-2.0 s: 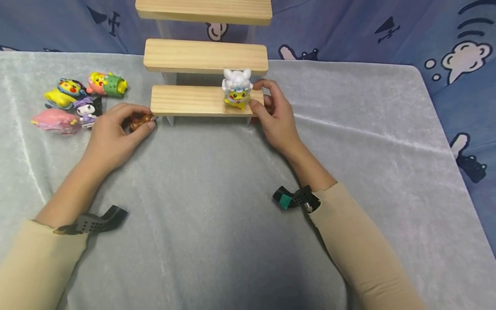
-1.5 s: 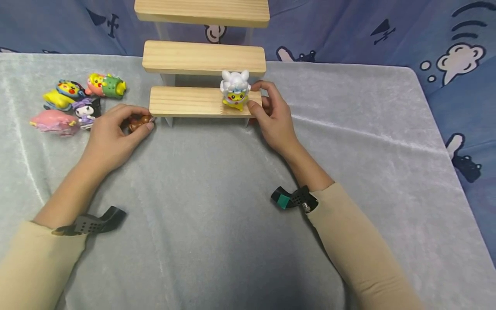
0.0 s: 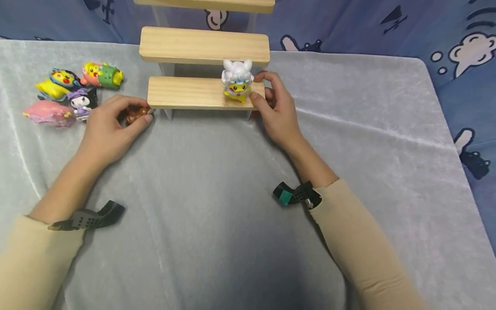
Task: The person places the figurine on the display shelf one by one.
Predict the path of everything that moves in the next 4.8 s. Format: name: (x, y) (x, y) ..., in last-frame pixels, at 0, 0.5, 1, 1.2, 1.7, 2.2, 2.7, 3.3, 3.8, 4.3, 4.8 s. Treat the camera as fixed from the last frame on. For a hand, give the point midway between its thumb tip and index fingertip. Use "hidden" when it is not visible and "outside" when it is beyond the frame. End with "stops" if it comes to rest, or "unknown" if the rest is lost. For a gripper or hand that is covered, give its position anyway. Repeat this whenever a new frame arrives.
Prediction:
right hand: (260, 89) (260, 87) (259, 87) (259, 87) (258, 86) (259, 86) (259, 86) (260, 87) (262, 88) (263, 89) (270, 89)

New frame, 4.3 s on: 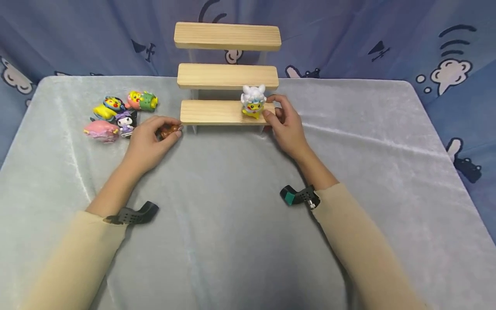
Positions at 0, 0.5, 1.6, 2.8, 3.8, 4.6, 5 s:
small brown animal figurine: (168, 131) (169, 132) (165, 130) (194, 97) (216, 116) stops
left hand: (189, 128) (191, 130) (188, 128) (214, 91) (234, 113) (230, 113) (229, 113)

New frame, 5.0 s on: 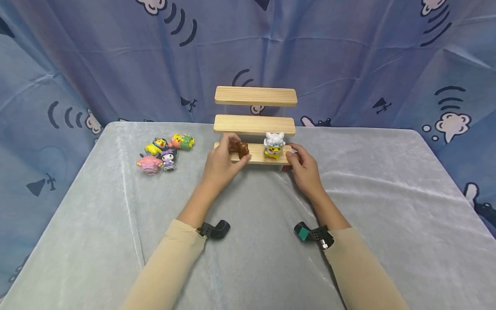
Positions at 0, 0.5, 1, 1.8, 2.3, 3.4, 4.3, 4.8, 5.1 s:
left hand: (253, 149) (255, 149) (255, 149) (255, 149) (256, 149) (232, 139) (171, 132) (174, 138) (174, 139)

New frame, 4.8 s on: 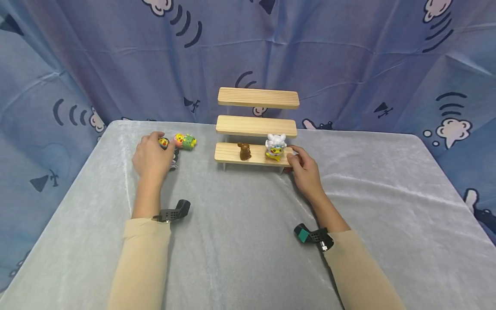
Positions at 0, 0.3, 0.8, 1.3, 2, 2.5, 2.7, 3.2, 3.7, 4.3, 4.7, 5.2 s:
left hand: (177, 138) (177, 139) (178, 139) (180, 141) (183, 146) (181, 144) (181, 144) (181, 144) (175, 147) (182, 141) stops

